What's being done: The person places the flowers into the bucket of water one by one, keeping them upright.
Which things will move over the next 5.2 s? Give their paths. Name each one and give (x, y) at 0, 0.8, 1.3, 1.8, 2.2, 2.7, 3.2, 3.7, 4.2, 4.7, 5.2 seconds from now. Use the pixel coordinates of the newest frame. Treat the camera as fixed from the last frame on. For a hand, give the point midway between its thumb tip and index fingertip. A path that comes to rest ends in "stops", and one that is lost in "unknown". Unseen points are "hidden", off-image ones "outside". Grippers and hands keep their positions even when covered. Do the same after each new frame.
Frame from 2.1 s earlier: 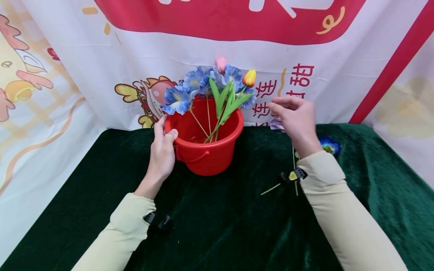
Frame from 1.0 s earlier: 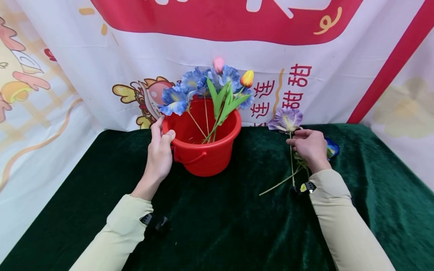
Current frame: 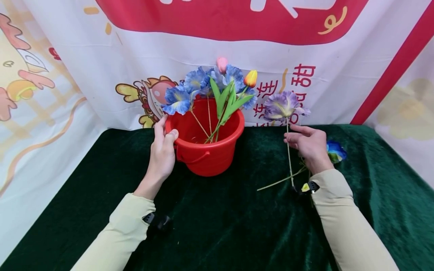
purple iris flower: (284, 110) (291, 103) (289, 101) (294, 89) (302, 56) (267, 64) (251, 79) (255, 79) stops
right hand: (286, 131) (281, 123) (279, 119) (280, 105) (277, 79) (251, 89) (233, 103) (261, 113) (302, 129) (310, 146) (305, 151)

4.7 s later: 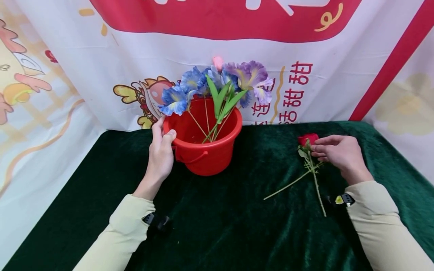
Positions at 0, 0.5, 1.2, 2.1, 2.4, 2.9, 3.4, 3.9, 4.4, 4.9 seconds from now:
red rose: (307, 142) (307, 141) (304, 127) (319, 114) (328, 105) (317, 77) (283, 73) (237, 96) (214, 131) (214, 131)
right hand: (308, 144) (303, 149) (304, 137) (310, 127) (317, 117) (298, 92) (258, 92) (233, 112) (263, 111) (315, 125)

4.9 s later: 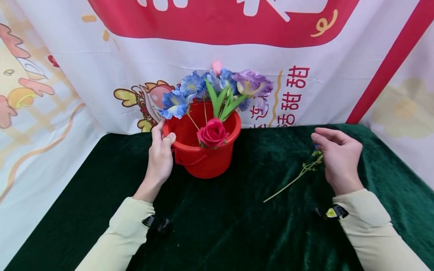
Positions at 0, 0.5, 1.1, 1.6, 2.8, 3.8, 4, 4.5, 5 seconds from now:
blue rose: (318, 152) (318, 152) (326, 147) (323, 123) (327, 117) (345, 68) (320, 70) (252, 95) hidden
right hand: (311, 127) (314, 144) (307, 159) (308, 140) (308, 130) (310, 84) (285, 90) (234, 117) unknown

